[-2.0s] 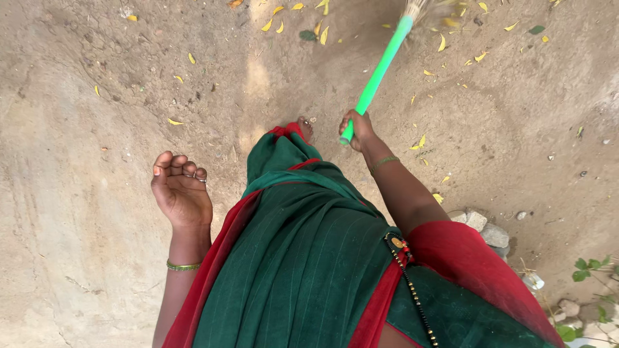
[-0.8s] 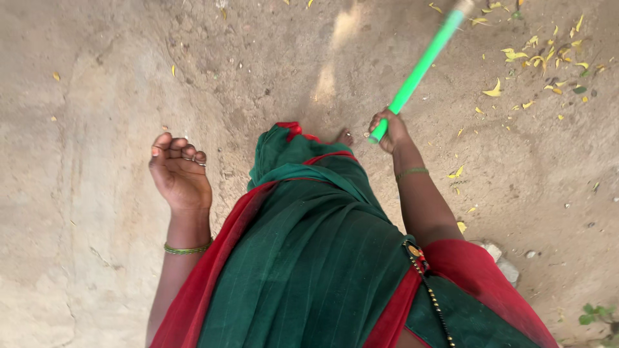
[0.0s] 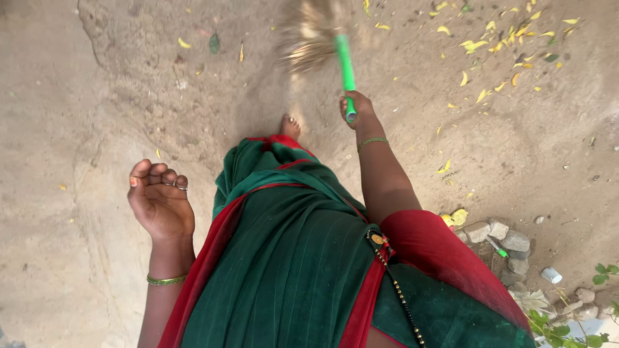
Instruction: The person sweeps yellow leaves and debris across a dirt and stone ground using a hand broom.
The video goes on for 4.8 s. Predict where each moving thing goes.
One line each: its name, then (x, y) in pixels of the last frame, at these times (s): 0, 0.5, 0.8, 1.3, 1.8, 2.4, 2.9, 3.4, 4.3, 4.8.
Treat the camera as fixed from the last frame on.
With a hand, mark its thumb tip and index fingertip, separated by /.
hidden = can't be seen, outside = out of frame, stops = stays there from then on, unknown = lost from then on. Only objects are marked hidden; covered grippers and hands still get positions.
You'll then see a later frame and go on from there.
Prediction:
straw hand broom with green handle: (343, 53) outside (189, 29) outside outside outside (542, 25) (491, 55) (537, 83) (479, 141)
left hand: (132, 179)/(146, 165) (95, 16)/(119, 9) outside outside outside outside outside outside outside outside
right hand: (345, 91)/(344, 95) (327, 84)/(323, 80) (231, 61)/(227, 67) (343, 10)/(352, 9) outside (489, 32)/(509, 34) (499, 47)/(495, 53) (460, 52)/(447, 64) (501, 64)/(485, 78) (470, 127)/(460, 128)

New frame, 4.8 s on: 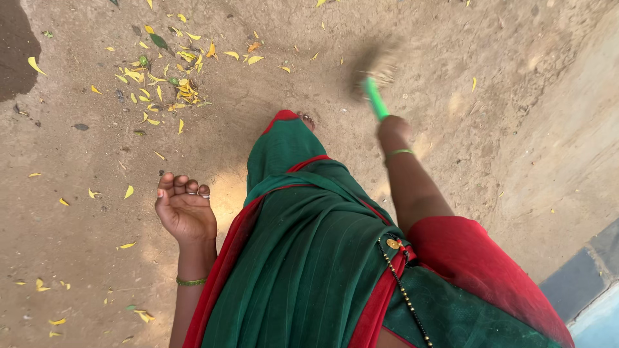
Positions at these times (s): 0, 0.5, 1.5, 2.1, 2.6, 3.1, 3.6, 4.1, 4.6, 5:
straw hand broom with green handle: (374, 95) (280, 60) outside outside outside stops
pile of yellow leaves: (166, 77) (166, 77) outside (154, 81) stops
left hand: (160, 190)/(170, 178) (192, 88)/(204, 79) outside outside outside outside outside outside outside outside
right hand: (384, 125)/(389, 127) (363, 103)/(365, 97) (328, 32)/(338, 20) outside outside outside outside outside outside outside

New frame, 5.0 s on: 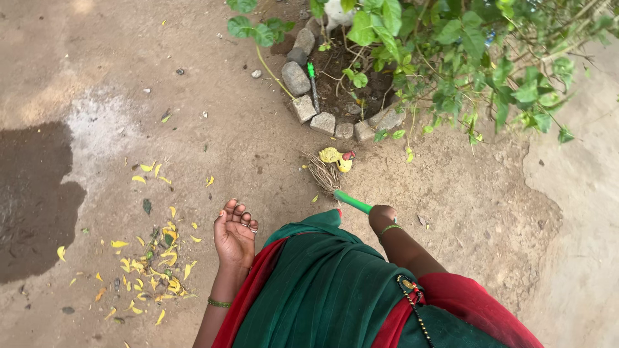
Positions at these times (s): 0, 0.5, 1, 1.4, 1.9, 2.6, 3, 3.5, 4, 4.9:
straw hand broom with green handle: (343, 197) (322, 202) (201, 236) (187, 205) (166, 177) (176, 237) (111, 291) (217, 237) (401, 256) (536, 234)
pile of yellow leaves: (155, 269) (155, 269) (155, 269) (155, 269) (155, 269) (155, 269) (107, 311) (114, 302) (114, 302) hidden
left hand: (222, 211)/(234, 204) (134, 292)/(147, 278) outside outside/(26, 346) outside outside outside (54, 309)/(71, 295) (319, 232)/(331, 231) (566, 169)/(572, 176)
right hand: (376, 220)/(378, 216) (351, 224)/(354, 218) (239, 258)/(245, 243) (255, 223)/(256, 211) (195, 190)/(199, 185) (215, 231)/(215, 223) (174, 267)/(181, 257) (262, 277)/(272, 272) (395, 318)/(400, 329) (533, 284)/(519, 285)

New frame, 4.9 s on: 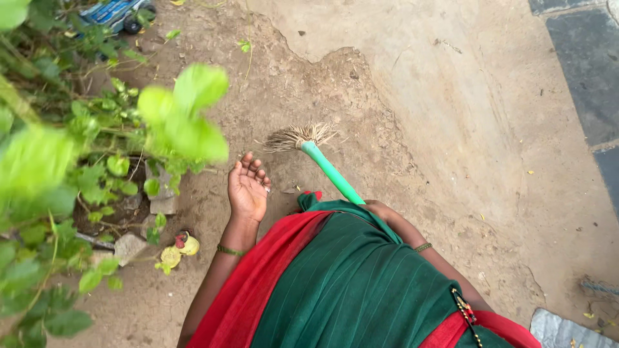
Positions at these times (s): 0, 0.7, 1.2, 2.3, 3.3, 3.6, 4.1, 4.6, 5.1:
straw hand broom with green handle: (320, 159) outside outside outside outside outside outside outside outside
left hand: (236, 161)/(249, 155) outside outside outside outside outside outside outside outside
right hand: (355, 205)/(354, 206) (362, 25)/(365, 38) outside outside outside outside outside outside outside

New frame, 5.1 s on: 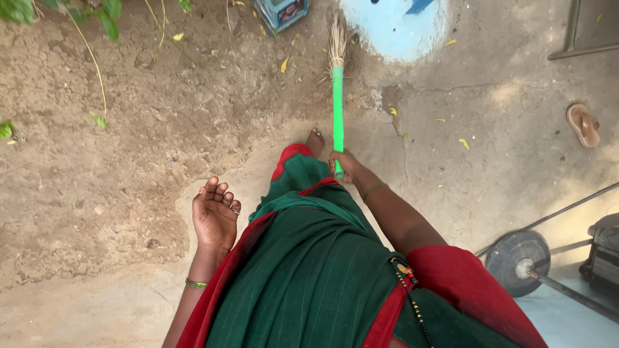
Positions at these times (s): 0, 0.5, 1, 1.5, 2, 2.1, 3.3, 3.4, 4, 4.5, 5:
straw hand broom with green handle: (338, 97) (295, 85) (344, 29) (318, 45) (319, 50) (318, 51) (201, 54) (195, 24) (203, 17) outside (295, 46)
light blue toy truck: (281, 13) (281, 13) (281, 13) (281, 13) (268, 15) (262, 17) (167, 62) stops
left hand: (202, 187)/(214, 181) (216, 57)/(232, 56) (250, 26)/(260, 34) (274, 2)/(276, 24) (268, 19)/(273, 25) (264, 28)/(266, 32) (202, 45)/(209, 45) (191, 34)/(195, 31) outside outside outside
right hand: (329, 153)/(332, 154) (315, 98)/(314, 104) (304, 106)/(309, 104) (293, 110)/(296, 108) (299, 108)/(301, 108) (298, 109)/(300, 109) (248, 102)/(243, 104) (232, 58)/(230, 60) (222, 34)/(223, 38) (298, 29)/(299, 31) (293, 62)/(296, 66)

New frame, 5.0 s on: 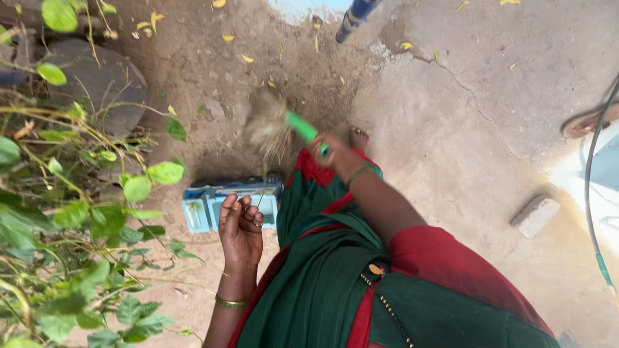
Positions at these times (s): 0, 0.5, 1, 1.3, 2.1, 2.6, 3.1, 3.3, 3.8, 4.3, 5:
straw hand broom with green handle: (300, 126) (330, 117) (327, 80) (306, 134) (392, 109) (473, 51) (491, 88) (500, 63) (544, 34) outside outside
left hand: (235, 206)/(234, 199) (258, 208)/(257, 200) (258, 212)/(257, 204) (260, 208)/(259, 199) (352, 130)/(352, 122) (424, 97)/(421, 92) (506, 60)/(498, 57) (528, 45)/(519, 43) outside outside (251, 46)/(219, 79)
right hand: (309, 139)/(315, 141) (347, 193)/(351, 195) (332, 154)/(333, 150) (329, 183)/(332, 184) (410, 170)/(410, 169) (452, 145)/(459, 138) (473, 133)/(474, 137) (473, 151)/(477, 149) (513, 92)/(515, 96) (520, 8)/(517, 17) outside

